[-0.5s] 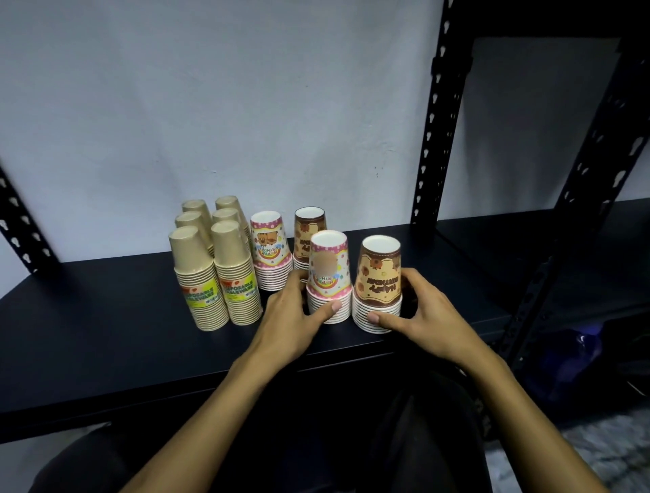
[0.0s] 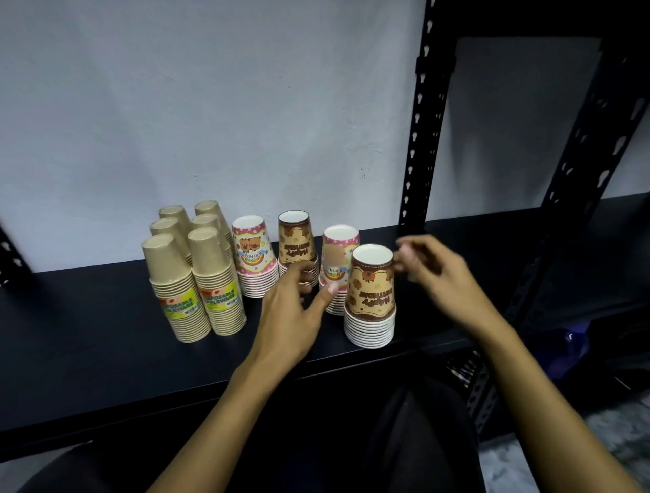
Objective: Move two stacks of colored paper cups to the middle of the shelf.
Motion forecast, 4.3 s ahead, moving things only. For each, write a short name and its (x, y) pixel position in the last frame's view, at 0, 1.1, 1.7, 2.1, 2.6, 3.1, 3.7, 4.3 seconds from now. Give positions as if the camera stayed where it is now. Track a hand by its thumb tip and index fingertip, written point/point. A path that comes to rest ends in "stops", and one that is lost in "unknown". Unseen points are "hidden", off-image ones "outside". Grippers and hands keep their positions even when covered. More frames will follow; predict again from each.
pink patterned paper cup stack: (338, 269) (344, 280) (334, 279) (344, 275) (352, 273) (301, 281) (262, 285) (260, 284)
brown patterned paper cup stack: (371, 296) (296, 293) (284, 290) (307, 298) (320, 299) (352, 291) (310, 276) (308, 273)
left hand: (337, 284)/(315, 260) (305, 271)/(282, 234) (297, 260)/(290, 237) (321, 264)/(320, 239) (354, 234)/(357, 223) (313, 243)/(311, 243) (270, 262)/(263, 246) (271, 258)/(264, 244)
right hand: (398, 254)/(392, 247) (341, 241)/(339, 223) (332, 252)/(330, 220) (323, 249)/(320, 226) (320, 285)/(329, 256) (350, 275)/(355, 249) (309, 257)/(309, 232) (307, 255)/(302, 228)

